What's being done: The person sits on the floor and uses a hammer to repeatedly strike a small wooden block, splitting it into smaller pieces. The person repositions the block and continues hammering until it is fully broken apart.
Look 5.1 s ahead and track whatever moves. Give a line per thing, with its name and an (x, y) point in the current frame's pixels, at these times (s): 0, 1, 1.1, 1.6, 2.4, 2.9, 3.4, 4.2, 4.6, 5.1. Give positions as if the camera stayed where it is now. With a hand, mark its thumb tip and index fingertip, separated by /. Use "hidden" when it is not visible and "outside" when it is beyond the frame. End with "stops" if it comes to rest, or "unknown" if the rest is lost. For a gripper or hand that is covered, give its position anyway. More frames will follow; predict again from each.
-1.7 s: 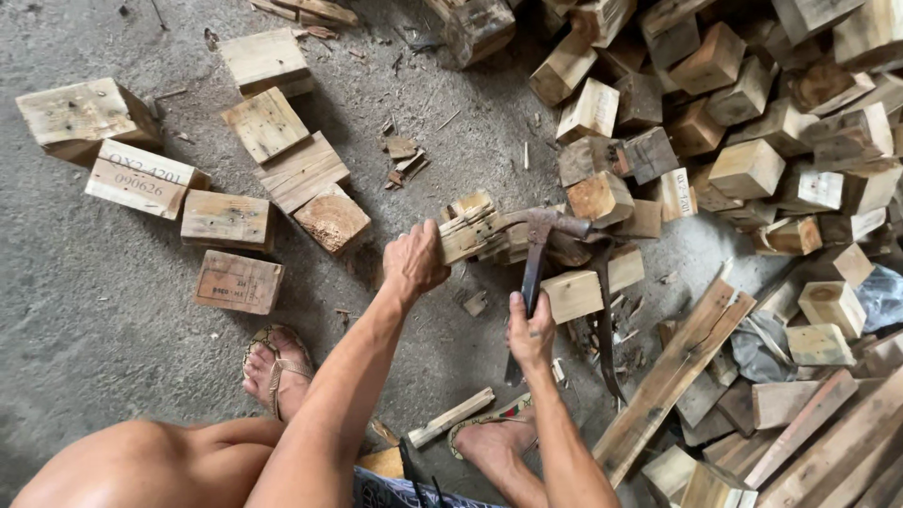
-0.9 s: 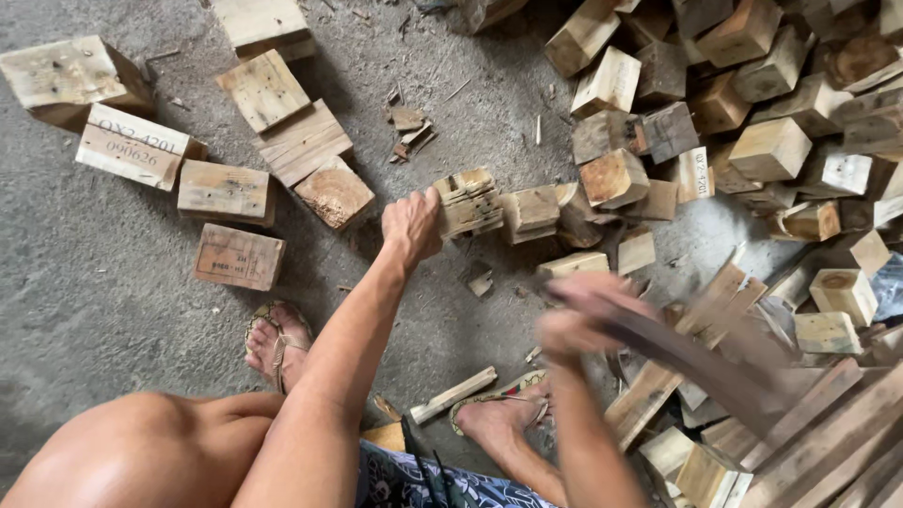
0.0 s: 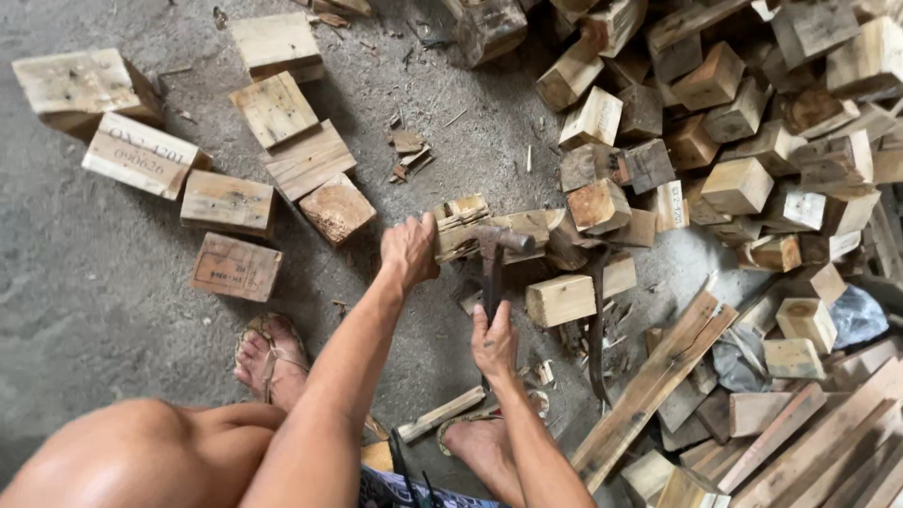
claw hammer: (492, 275) (507, 274) (507, 271) (515, 253) (550, 269) (510, 307) (507, 277) (518, 273) (682, 311) (518, 269)
left hand: (428, 254)/(422, 217) (438, 268)/(428, 226) (443, 270)/(429, 225) (450, 274)/(429, 234) (446, 277)/(428, 232) (452, 278)/(435, 231) (449, 281)/(429, 241) (450, 287)/(434, 244) (451, 283)/(435, 256) (458, 282)/(438, 241)
right hand: (477, 305)/(488, 307) (508, 300)/(519, 299) (496, 302)/(514, 301) (513, 286)/(522, 291) (547, 314)/(549, 321) (524, 339)/(538, 329) (509, 302)/(533, 284) (533, 308)/(540, 302) (592, 326)/(593, 310) (528, 303)/(540, 305)

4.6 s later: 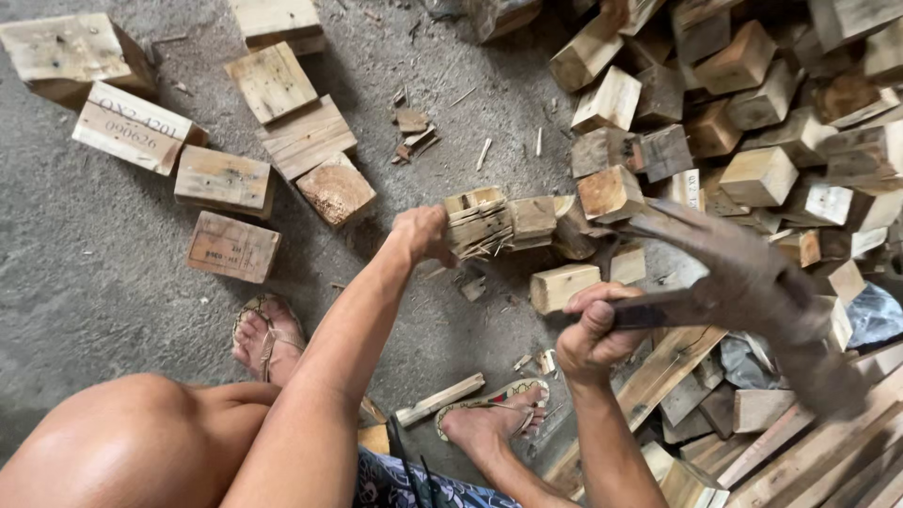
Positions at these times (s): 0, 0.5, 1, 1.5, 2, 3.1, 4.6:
claw hammer: (691, 308) (522, 256) (549, 291) (797, 329) (496, 236) (499, 248) (492, 261)
yellowish wooden block: (477, 217) (480, 216) (479, 219) (458, 208) (448, 206) (460, 209) (459, 211)
splintered wooden slat: (459, 233) (461, 233) (461, 230) (440, 224) (435, 221) (441, 222) (442, 223)
left hand: (453, 268)/(438, 239) (461, 267)/(442, 224) (444, 263)/(441, 222) (437, 263)/(415, 222) (428, 256)/(410, 217) (437, 244)/(414, 212) (447, 242)/(421, 233)
right hand: (595, 320)/(597, 303) (531, 291)/(544, 294) (568, 320)/(577, 317) (702, 312)/(684, 292) (494, 268)/(506, 267) (486, 280)/(501, 276) (480, 274)/(495, 258)

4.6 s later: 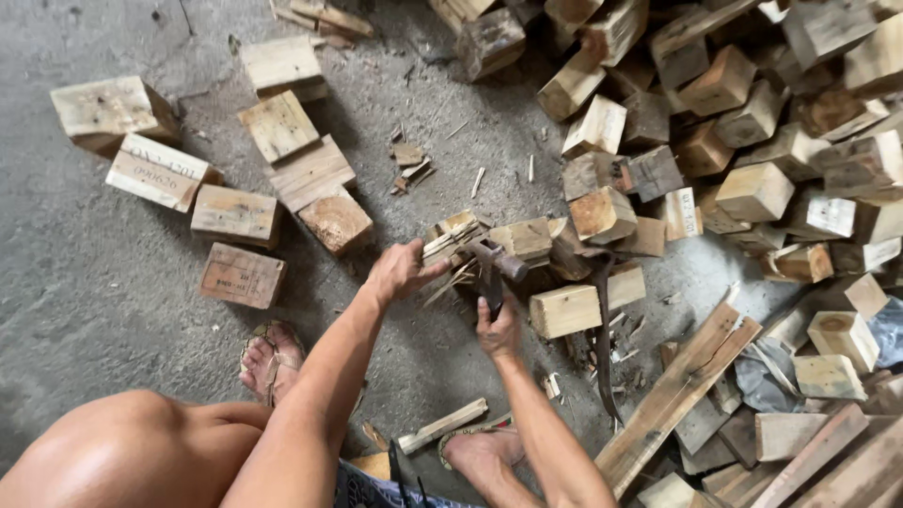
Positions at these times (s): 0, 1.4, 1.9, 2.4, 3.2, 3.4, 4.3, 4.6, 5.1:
claw hammer: (492, 285) (492, 247) (487, 254) (472, 250) (515, 274) (531, 279) (529, 278) (543, 272) (516, 296)
yellowish wooden block: (457, 237) (452, 227) (451, 219) (447, 214) (452, 240) (451, 241) (454, 245) (456, 244) (465, 251)
left hand: (446, 267)/(422, 260) (433, 230)/(421, 259) (432, 212)/(416, 242) (425, 207)/(426, 242) (434, 239)/(413, 251) (432, 238)/(408, 251) (433, 251)/(419, 251) (438, 249)/(412, 253) (447, 247)/(429, 248)
right hand: (481, 298)/(495, 282) (488, 280)/(505, 284) (469, 274)/(484, 282) (459, 248)/(452, 271) (494, 300)/(505, 302) (510, 301)/(509, 310) (519, 301)/(526, 315) (519, 300)/(512, 309) (495, 318)/(504, 319)

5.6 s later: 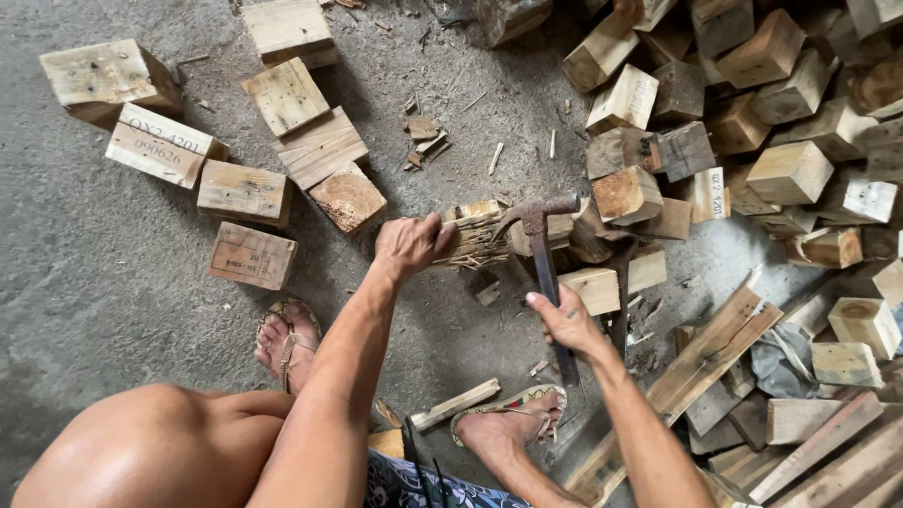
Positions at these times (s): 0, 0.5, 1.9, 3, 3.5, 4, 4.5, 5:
claw hammer: (543, 264) (566, 275) (502, 259) (746, 318) (549, 252) (535, 267) (501, 301) (499, 312)
yellowish wooden block: (476, 227) (458, 197) (466, 205) (481, 221) (482, 219) (459, 218) (463, 228) (454, 236)
splintered wooden slat: (459, 237) (439, 217) (453, 217) (466, 218) (466, 219) (460, 230) (457, 248) (449, 260)
long thin wood splinter: hidden hidden hidden (466, 278) (466, 278) (466, 278) (443, 260) (417, 241)
left hand: (450, 228)/(425, 238) (433, 203)/(412, 219) (426, 215)/(445, 201) (458, 210)/(432, 219) (455, 217)/(439, 212) (458, 244)/(435, 232) (449, 246)/(441, 254) (418, 245)/(412, 269)
right hand: (536, 297)/(546, 302) (557, 311)/(553, 319) (490, 282)/(503, 282) (636, 311)/(631, 300) (538, 285)/(538, 298) (524, 291)/(519, 298) (477, 294)/(490, 290) (456, 275)/(451, 283)

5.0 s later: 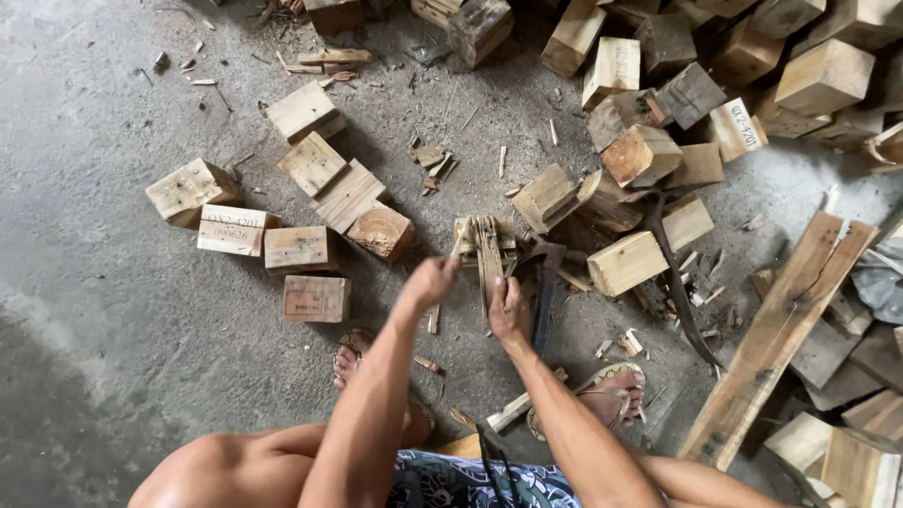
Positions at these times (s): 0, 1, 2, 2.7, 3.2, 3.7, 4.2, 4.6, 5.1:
yellowish wooden block: (484, 237) (484, 237) (484, 237) (484, 237) (484, 237) (484, 237) (478, 243) (472, 258) (478, 256)
splintered wooden slat: (490, 265) (484, 261) (479, 262) (478, 261) (483, 265) (483, 268) (493, 269) (503, 295) (496, 295)
long thin wood splinter: (454, 254) (379, 176) (376, 138) stops
left hand: (457, 259)/(458, 282) (451, 247)/(423, 251) (472, 285)/(472, 294) (466, 281)/(471, 291) (471, 286)/(475, 300) (474, 289)/(472, 307) (438, 255)/(441, 269) (453, 236)/(443, 238) (461, 230)/(460, 239)
right hand: (499, 277)/(498, 287) (490, 264)/(504, 265) (490, 270)/(483, 280) (496, 264)/(480, 280) (500, 269)/(484, 287) (497, 272)/(490, 289) (516, 263)/(508, 293) (492, 304)/(492, 305) (469, 315)/(478, 313)

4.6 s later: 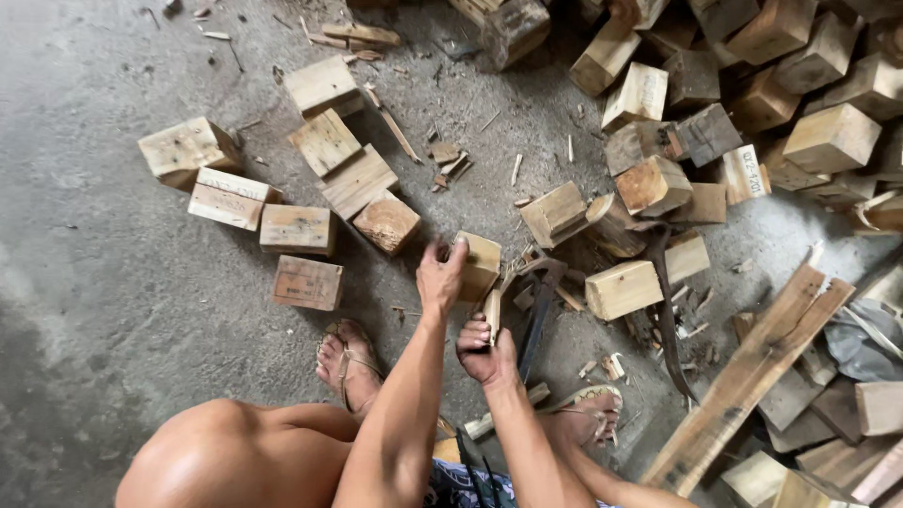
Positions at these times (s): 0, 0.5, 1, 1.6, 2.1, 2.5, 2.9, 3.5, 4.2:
yellowish wooden block: (476, 265) (481, 265) (483, 264) (472, 250) (472, 277) (474, 277) (474, 276) (462, 264) (494, 231)
splintered wooden slat: (495, 303) (491, 303) (488, 307) (503, 349) (586, 248) stops
short brown wood sliver: hidden hidden hidden (480, 258) (480, 258) (478, 309) (483, 299) (507, 305) (529, 260)
left hand: (455, 238)/(443, 238) (465, 233)/(460, 241) (468, 235)/(462, 251) (458, 209)/(469, 239) (474, 241)/(466, 244) (469, 255)/(452, 252) (469, 259)/(455, 253) (449, 223)/(453, 254) (436, 216)/(477, 210)
right hand: (482, 311)/(483, 312) (460, 319)/(468, 319) (468, 336)/(464, 326) (481, 371)/(470, 370) (513, 323)/(510, 321) (467, 311)/(460, 317) (459, 333)/(466, 335) (504, 322)/(511, 313) (528, 282)/(512, 290)

